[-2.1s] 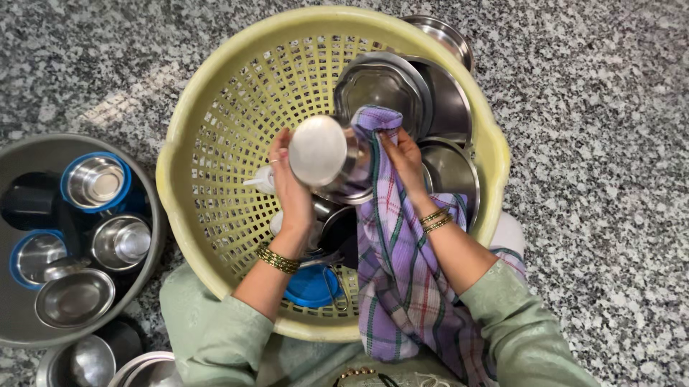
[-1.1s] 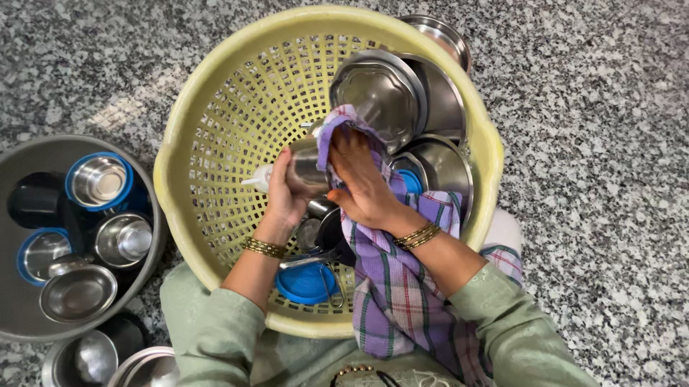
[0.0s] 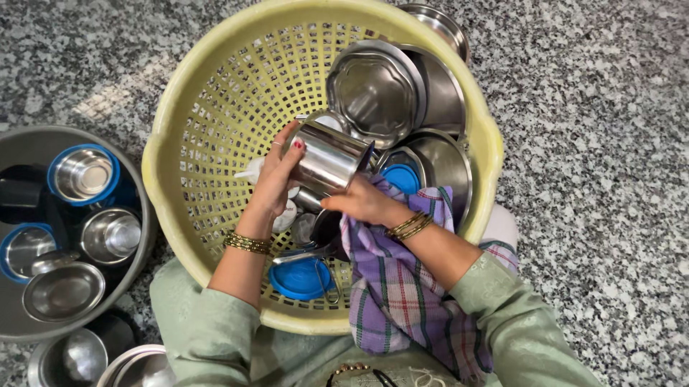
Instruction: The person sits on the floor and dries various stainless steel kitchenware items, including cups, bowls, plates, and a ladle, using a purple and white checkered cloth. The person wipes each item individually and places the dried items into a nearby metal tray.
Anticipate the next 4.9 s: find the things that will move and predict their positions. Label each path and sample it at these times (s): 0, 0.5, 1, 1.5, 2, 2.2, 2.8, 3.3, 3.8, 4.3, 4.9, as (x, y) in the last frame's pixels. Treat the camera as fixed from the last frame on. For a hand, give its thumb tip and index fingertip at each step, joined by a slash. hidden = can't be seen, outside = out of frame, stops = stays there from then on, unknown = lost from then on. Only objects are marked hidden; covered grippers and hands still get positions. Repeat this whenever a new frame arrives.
tall stainless steel cup: (328, 159) (327, 165) (321, 156) (317, 163) (323, 160) (323, 160) (326, 165) (321, 163) (329, 167) (341, 175) (340, 179)
left hand: (298, 145)/(297, 126) (293, 136)/(305, 136) (291, 142)/(290, 130) (289, 142)/(295, 136) (295, 143)/(300, 132) (295, 143)/(300, 136) (295, 142)/(307, 148) (290, 140)/(301, 138) (299, 145)/(317, 151) (315, 157)/(321, 139) (314, 158)/(321, 145)
right hand: (328, 205)/(315, 177) (314, 219)/(299, 177) (320, 204)/(303, 165) (320, 209)/(317, 199) (316, 209)/(301, 176) (324, 202)/(308, 174) (317, 208)/(302, 178) (314, 210)/(306, 184) (326, 189)/(317, 172) (327, 197)/(315, 177) (325, 201)/(313, 181)

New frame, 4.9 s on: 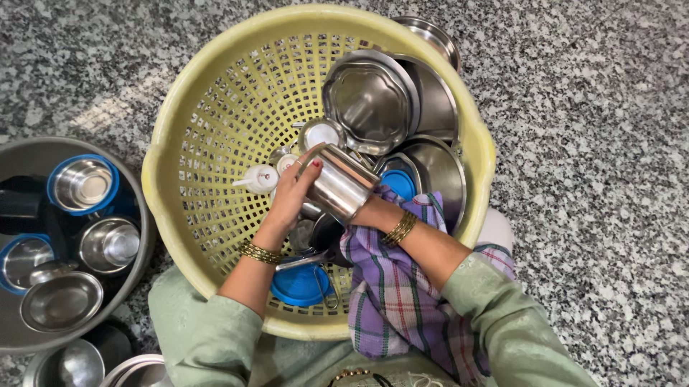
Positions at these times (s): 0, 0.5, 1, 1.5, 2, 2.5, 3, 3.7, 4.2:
tall stainless steel cup: (340, 184) (339, 178) (323, 172) (320, 171) (327, 163) (337, 178) (327, 182) (315, 174) (324, 155)
purple and white checkered cloth: (395, 277) (395, 278) (394, 278) (392, 277) (395, 272) (395, 257) (387, 261) stops
left hand: (315, 163)/(321, 151) (310, 159)/(318, 149) (288, 144)/(305, 151) (282, 144)/(300, 148) (292, 158)/(316, 155) (298, 151)/(311, 156) (305, 157)/(312, 165) (286, 150)/(303, 161) (286, 163)/(304, 161)
right hand: (325, 206)/(313, 187) (328, 202)/(318, 179) (333, 216)/(328, 204) (322, 211)/(318, 201) (371, 131)/(356, 149) (413, 110)/(400, 112) (312, 206)/(316, 150) (331, 181)/(331, 140) (322, 181)/(357, 121)

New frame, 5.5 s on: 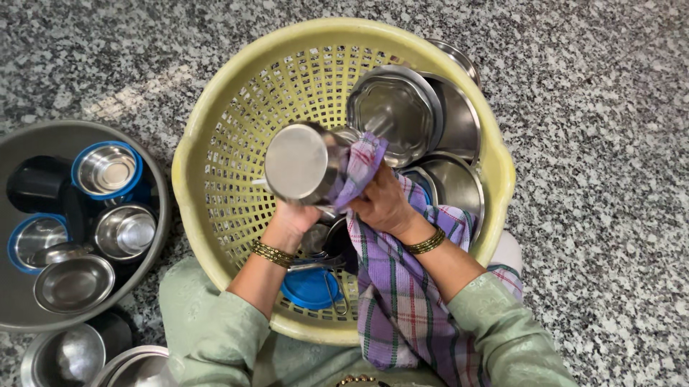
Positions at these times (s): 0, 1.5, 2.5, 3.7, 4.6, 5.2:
tall stainless steel cup: (312, 164) (344, 170) (350, 186) (348, 173) (344, 172) (341, 175)
purple and white checkered cloth: (402, 274) (404, 259) (397, 291) stops
left hand: (294, 158)/(320, 153) (296, 145)/(325, 149) (329, 163)/(342, 149) (324, 161)/(323, 140) (317, 156)/(320, 134) (322, 165)/(316, 134)
right hand: (349, 194)/(346, 172) (428, 141)/(428, 136) (338, 200)/(328, 180) (354, 185)/(344, 176) (346, 201)/(338, 184) (340, 204)/(332, 178)

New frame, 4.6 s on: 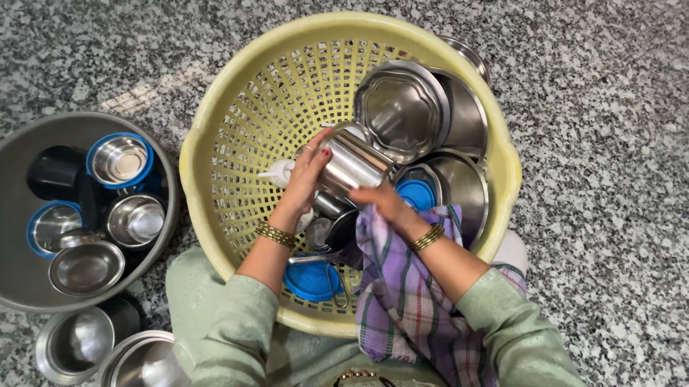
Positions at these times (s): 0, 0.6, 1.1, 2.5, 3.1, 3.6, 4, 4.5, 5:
tall stainless steel cup: (354, 167) (351, 170) (320, 156) (243, 101) (71, 188) (34, 259) (30, 245) (61, 230) (61, 230)
purple and white checkered cloth: (404, 282) (404, 283) (405, 275) (403, 254) (408, 253) (408, 254) (410, 248) (408, 224) (414, 254)
left hand: (328, 150)/(331, 129) (332, 159)/(327, 129) (285, 131)/(307, 140) (196, 144)/(234, 110) (33, 250)/(79, 202) (31, 265)/outside (40, 249)/(4, 275) (119, 185)/(61, 186) (383, 156)/(373, 116)
right hand: (355, 196)/(347, 180) (349, 199)/(342, 172) (363, 178)/(350, 155) (391, 186)/(368, 155) (385, 188)/(361, 163) (382, 192)/(355, 164) (402, 157)/(396, 113) (428, 126)/(440, 93) (389, 206)/(389, 202)

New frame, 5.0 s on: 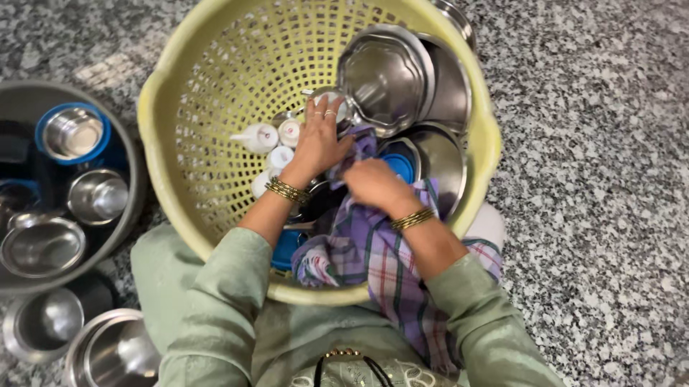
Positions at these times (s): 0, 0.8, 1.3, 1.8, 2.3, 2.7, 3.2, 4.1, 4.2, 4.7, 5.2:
purple and white checkered cloth: (382, 242) (383, 247) (378, 260) (379, 251) (377, 248) (380, 207) (371, 226) (362, 236) (364, 237) (370, 236) (391, 216)
scalloped stainless steel plate: (383, 80) (383, 80) (388, 81) (364, 93) (285, 105) (314, 128) (331, 128) (306, 116) (310, 117) (301, 137) (361, 148)
left hand: (352, 138)/(340, 94) (375, 133)/(360, 86) (418, 104)/(426, 93) (333, 88)/(340, 80) (231, 106)/(228, 87) (262, 111)/(265, 86) (286, 120)/(295, 96) (248, 118)/(249, 93) (255, 119)/(256, 94) (248, 112)/(272, 108) (313, 151)/(315, 167)
right hand: (358, 191)/(358, 187) (338, 198)/(341, 194) (330, 201)/(327, 198) (335, 203)/(337, 197) (343, 187)/(333, 178) (409, 105)/(408, 68) (294, 214)/(291, 164) (284, 210)/(279, 166) (295, 207)/(281, 166) (346, 166)/(349, 150) (420, 99)/(416, 100)

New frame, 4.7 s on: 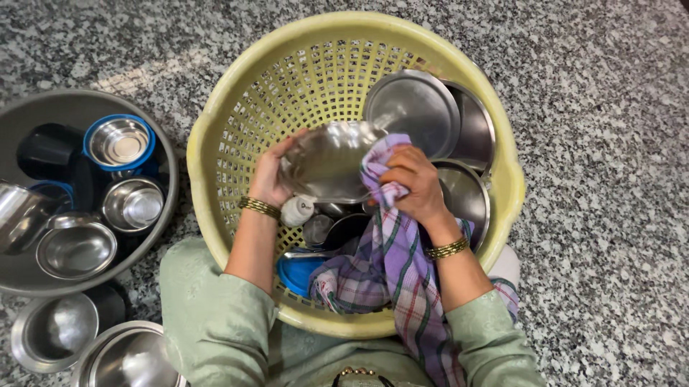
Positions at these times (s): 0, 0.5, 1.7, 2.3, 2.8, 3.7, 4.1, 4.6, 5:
purple and white checkered cloth: (396, 258) (410, 242) (397, 250) (392, 254) (400, 259) (394, 255) (393, 255) (389, 254) (388, 258)
scalloped stainless steel plate: (335, 161) (387, 176) (362, 150) (349, 140) (362, 174) (367, 182) (369, 181) (353, 171) (337, 141)
left hand: (285, 135)/(306, 134) (343, 175)/(343, 190) (310, 156)/(329, 153) (284, 143)/(310, 136) (320, 173)/(333, 169) (333, 181)/(350, 174) (344, 184)/(352, 174) (317, 168)/(329, 174) (285, 150)/(310, 139)
right hand: (377, 190)/(383, 176) (445, 137)/(440, 137) (381, 155)/(411, 119) (409, 146)/(406, 135) (425, 139)/(416, 140) (338, 204)/(339, 163) (343, 190)/(351, 151) (362, 161)/(384, 124) (385, 152)/(396, 133)

